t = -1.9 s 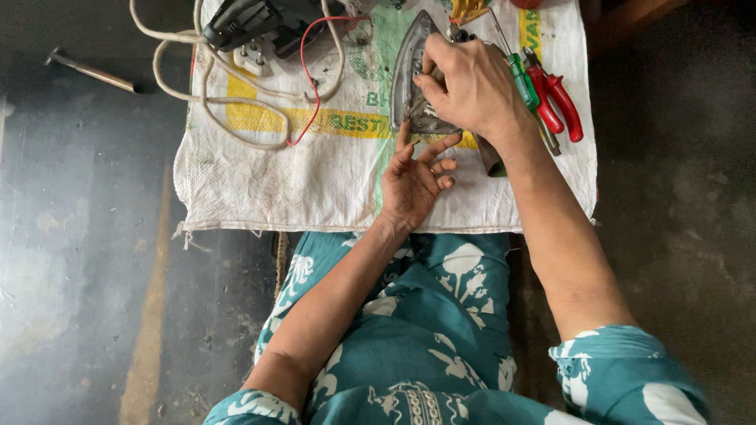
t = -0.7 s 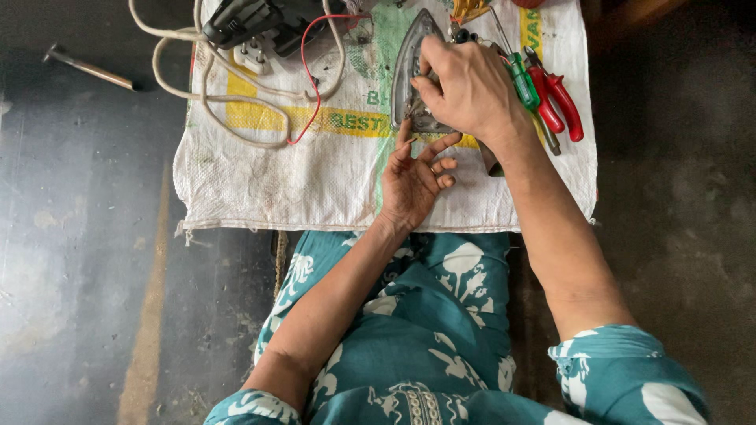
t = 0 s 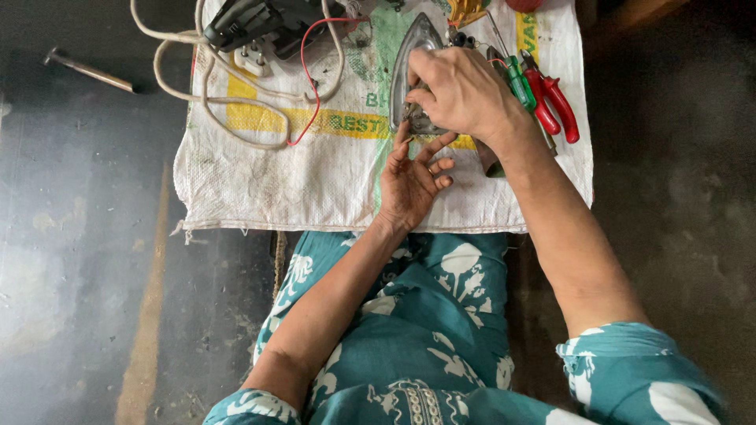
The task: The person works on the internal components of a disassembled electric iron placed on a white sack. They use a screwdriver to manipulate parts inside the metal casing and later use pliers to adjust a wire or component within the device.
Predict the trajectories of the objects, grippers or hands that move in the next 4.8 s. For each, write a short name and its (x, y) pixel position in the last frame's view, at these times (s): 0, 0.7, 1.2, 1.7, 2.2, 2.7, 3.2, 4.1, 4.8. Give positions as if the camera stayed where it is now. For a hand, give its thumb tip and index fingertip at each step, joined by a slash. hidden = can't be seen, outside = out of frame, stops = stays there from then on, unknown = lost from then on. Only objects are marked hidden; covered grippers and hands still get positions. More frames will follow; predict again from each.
yellowish tester screwdriver: (422, 91) (432, 82) (429, 84) (428, 85) (423, 88) (421, 90) (478, 109) (441, 167) (441, 167)
left hand: (404, 143)/(409, 115) (402, 144)/(406, 114) (403, 144)/(407, 114) (403, 144)/(407, 114) (401, 142)/(406, 115) (399, 141)/(408, 115) (401, 147)/(407, 119) (370, 124)/(370, 104) (372, 128)/(365, 105)
right hand: (409, 88)/(422, 80) (415, 83)/(433, 69) (415, 82)/(432, 71) (415, 84)/(434, 73) (410, 89)/(428, 78) (410, 90)/(423, 78) (465, 105)/(473, 101) (425, 128)/(449, 110) (427, 132)/(445, 104)

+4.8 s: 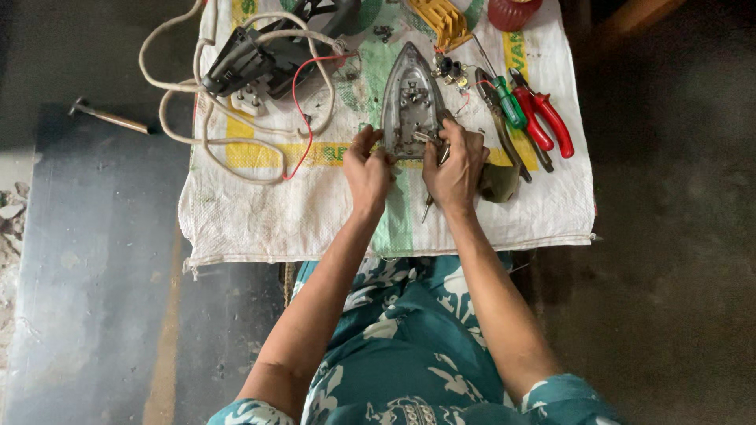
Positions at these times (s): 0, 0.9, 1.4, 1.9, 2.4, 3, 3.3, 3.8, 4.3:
red-handled pliers: (539, 113) (539, 113) (539, 113) (539, 107) (457, 152) (423, 184) (441, 166) (441, 160) (439, 156)
left hand: (376, 148)/(369, 126) (375, 129)/(376, 130) (400, 139)/(376, 131) (408, 141)/(391, 130) (412, 145)/(393, 133) (411, 153)/(396, 139) (417, 149)/(398, 138) stops
right hand: (430, 148)/(446, 120) (431, 156)/(438, 120) (488, 128)/(494, 102) (532, 136)/(551, 113) (484, 186)/(479, 170) (450, 217)/(428, 200) (470, 209)/(470, 183) (471, 192)/(471, 167) (475, 188)/(474, 164)

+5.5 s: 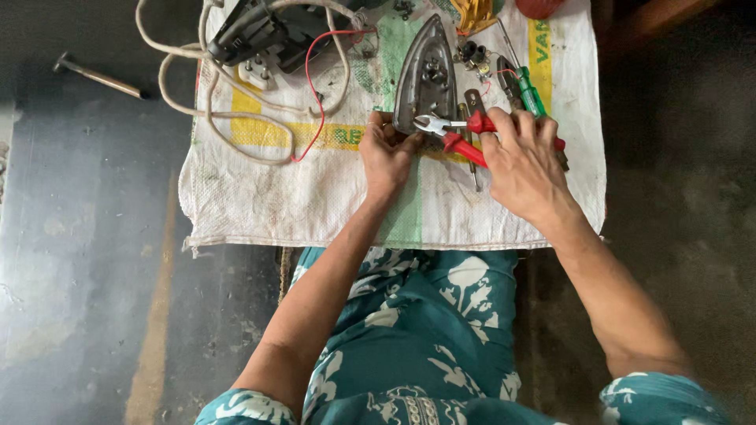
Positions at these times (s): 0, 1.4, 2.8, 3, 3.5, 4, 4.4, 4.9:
yellowish tester screwdriver: (469, 148) (469, 148) (469, 148) (469, 148) (469, 148) (463, 121) (497, 97) (472, 114)
red-handled pliers: (467, 135) (463, 134) (465, 126) (472, 107) (449, 188) (457, 186) stops
left hand: (420, 135)/(402, 122) (421, 134)/(403, 121) (422, 136)/(403, 122) (422, 135)/(403, 121) (415, 131)/(395, 116) (415, 130)/(380, 96) (418, 126)/(404, 97) (417, 128)/(406, 112)
right hand: (498, 159)/(492, 143) (492, 167)/(489, 149) (512, 144)/(498, 134) (517, 129)/(508, 118) (456, 217)/(475, 194) (464, 136)/(476, 117) (479, 92)/(490, 82) (456, 105)/(521, 75)

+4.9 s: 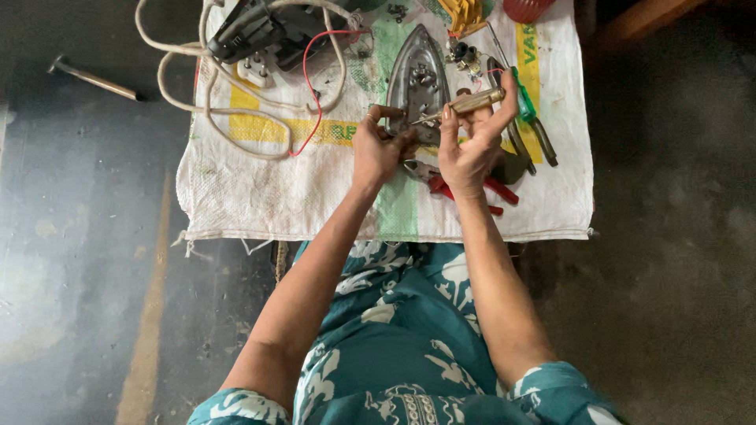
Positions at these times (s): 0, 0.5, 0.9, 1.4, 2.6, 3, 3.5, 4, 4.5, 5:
yellowish tester screwdriver: (465, 105) (472, 111) (461, 112) (454, 111) (454, 104) stops
left hand: (411, 131)/(400, 115) (405, 147)/(400, 131) (396, 153)/(403, 131) (401, 146)/(410, 130) (387, 141)/(409, 134) stops
right hand: (449, 107)/(512, 78) (453, 113)/(511, 89) (447, 116)/(507, 87) (439, 111)/(494, 81) (436, 107)/(465, 82) (437, 108)/(463, 82) (433, 111)/(458, 84) stops

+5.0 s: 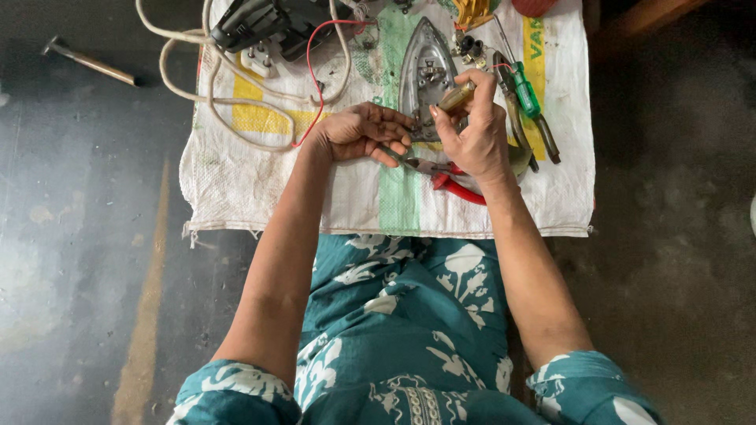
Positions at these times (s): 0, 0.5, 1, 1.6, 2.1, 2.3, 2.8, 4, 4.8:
yellowish tester screwdriver: (452, 100) (453, 101) (457, 98) (454, 96) (454, 97) (453, 98) (451, 99) (423, 96) (438, 97)
left hand: (390, 134)/(412, 126) (399, 134)/(415, 126) (410, 127)/(415, 121) (407, 125)/(414, 122) (406, 125)/(412, 122) (406, 126)/(413, 123) (403, 127)/(411, 122) (394, 114)/(400, 119) (399, 115)/(405, 119)
right hand: (436, 107)/(459, 79) (437, 107)/(461, 78) (439, 101)/(466, 75) (437, 101)/(463, 74) (437, 102)/(463, 77) (437, 104)/(462, 76) (434, 104)/(460, 78) (411, 104)/(428, 80) (429, 102)/(437, 91)

